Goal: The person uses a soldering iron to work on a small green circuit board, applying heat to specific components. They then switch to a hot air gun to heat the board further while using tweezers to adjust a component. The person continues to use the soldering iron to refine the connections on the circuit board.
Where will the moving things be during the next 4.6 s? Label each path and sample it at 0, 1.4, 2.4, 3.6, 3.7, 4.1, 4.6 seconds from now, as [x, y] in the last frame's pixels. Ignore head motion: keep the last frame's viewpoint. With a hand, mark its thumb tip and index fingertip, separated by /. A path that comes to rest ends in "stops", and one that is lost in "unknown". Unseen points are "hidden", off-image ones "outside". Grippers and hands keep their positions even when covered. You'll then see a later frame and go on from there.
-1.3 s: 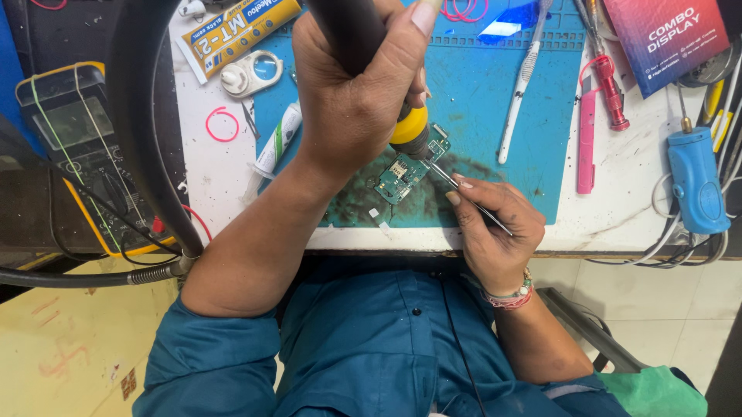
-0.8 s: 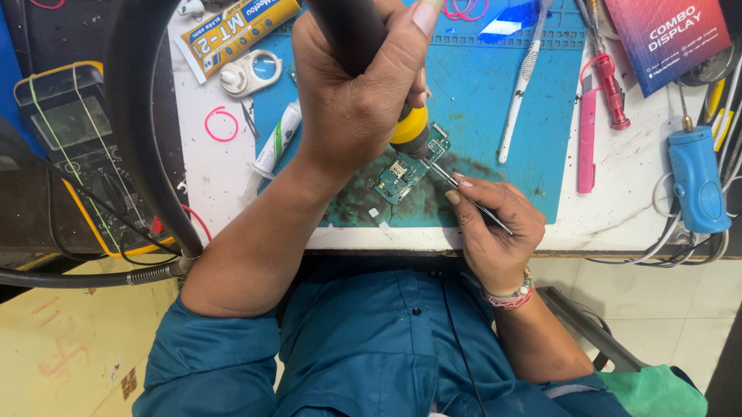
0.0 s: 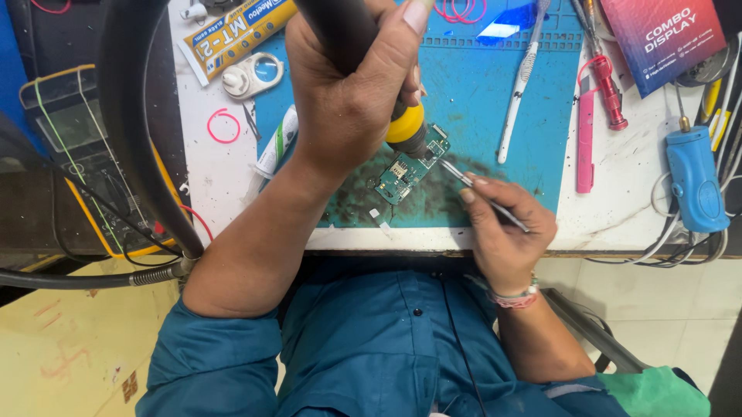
black and yellow hot air gun: [363, 60] outside outside outside stops
metal tweezers: [486, 197] [496, 192] [486, 190] [540, 144] [545, 150] stops
left hand: [416, 12]/[410, 69] outside outside [390, 208]/[377, 175] [390, 207]/[377, 176] [397, 206]/[382, 173] [394, 201]/[381, 167]
right hand: [469, 193]/[478, 184] [485, 198]/[495, 188] [472, 196]/[482, 185] [556, 187]/[577, 171] [658, 175]/[685, 161] unknown

